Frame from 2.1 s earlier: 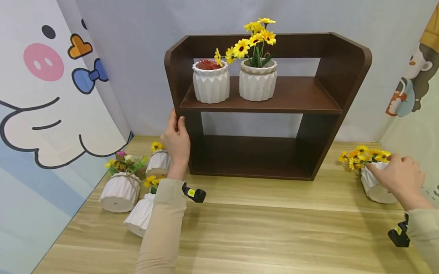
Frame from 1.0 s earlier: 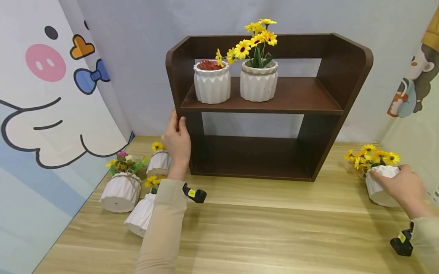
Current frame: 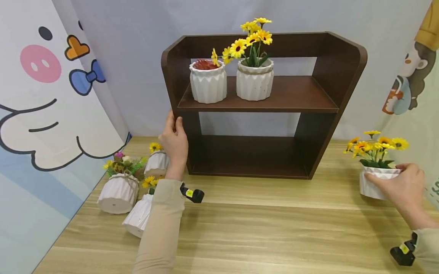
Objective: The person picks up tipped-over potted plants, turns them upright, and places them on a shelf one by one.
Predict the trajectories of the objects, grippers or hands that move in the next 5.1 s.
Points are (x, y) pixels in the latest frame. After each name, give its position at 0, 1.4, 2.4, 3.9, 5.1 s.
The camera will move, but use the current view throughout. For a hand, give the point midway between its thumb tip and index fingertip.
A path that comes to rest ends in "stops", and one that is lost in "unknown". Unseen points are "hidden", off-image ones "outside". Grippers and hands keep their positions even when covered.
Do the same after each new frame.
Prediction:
white pot with yellow and orange daisies: (378, 174) (372, 172) (371, 173) (386, 154) (372, 97)
right hand: (370, 170) (366, 170) (360, 166) (373, 147) (360, 91)

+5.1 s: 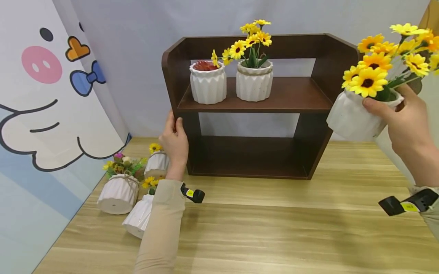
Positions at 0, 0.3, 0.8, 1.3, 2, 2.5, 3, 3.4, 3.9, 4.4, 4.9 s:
white pot with yellow and orange daisies: (370, 98) (356, 85) (324, 79) (307, 78) (299, 71) stops
left hand: (177, 114) (177, 114) (178, 114) (177, 114) (178, 114) (177, 114) (177, 115) (178, 114) (177, 125) (173, 146) (163, 177)
right hand: (359, 92) (342, 84) (316, 76) (302, 72) (294, 66) (298, 63) (302, 75) (311, 95) (326, 113) (321, 115) (322, 115)

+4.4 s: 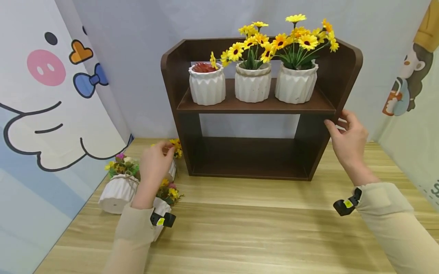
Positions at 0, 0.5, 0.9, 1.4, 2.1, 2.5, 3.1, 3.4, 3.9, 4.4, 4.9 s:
white pot with yellow daisies and pink rose: (159, 209) (159, 209) (156, 211) (158, 214) (164, 208) (171, 199) (180, 188) (182, 185) stops
left hand: (173, 147) (163, 178) (165, 195) (170, 200) (171, 190) (175, 183) (179, 178) (181, 177) stops

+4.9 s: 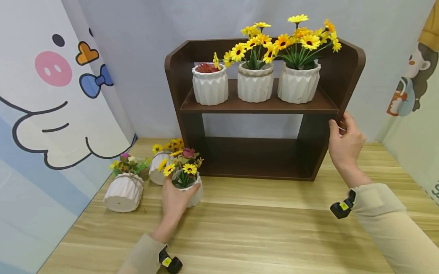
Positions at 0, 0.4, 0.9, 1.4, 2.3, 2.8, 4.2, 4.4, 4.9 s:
white pot with yellow daisies and pink rose: (187, 183) (206, 179) (221, 163) (227, 158) (250, 153) (261, 150) (283, 148) stops
left hand: (186, 176) (204, 171) (218, 157) (225, 153) (246, 148) (258, 146) (275, 143) stops

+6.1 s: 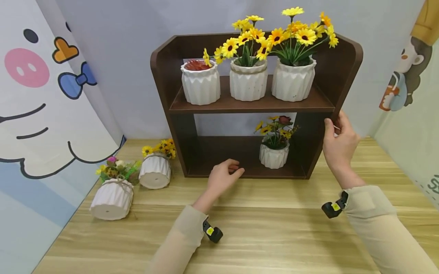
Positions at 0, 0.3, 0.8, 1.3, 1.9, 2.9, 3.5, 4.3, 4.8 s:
left hand: (237, 164) (224, 164) (199, 163) (176, 160) (162, 153) (157, 159) (158, 166) (158, 168) (154, 163)

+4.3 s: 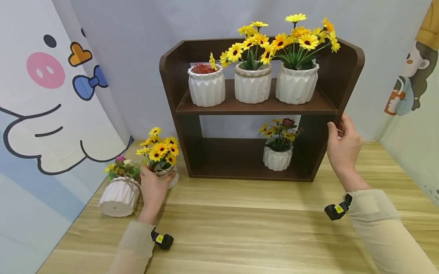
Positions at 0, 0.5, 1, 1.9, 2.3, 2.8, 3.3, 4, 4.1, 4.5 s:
white twine-tied pot with yellow sunflowers: (162, 167) (162, 167) (163, 169) (179, 179) (192, 182) (211, 173) (223, 163) (234, 159) (236, 158) (244, 154)
left hand: (164, 168) (161, 162) (162, 163) (179, 173) (190, 175) (207, 167) (218, 157) (230, 154) (231, 153) (238, 149)

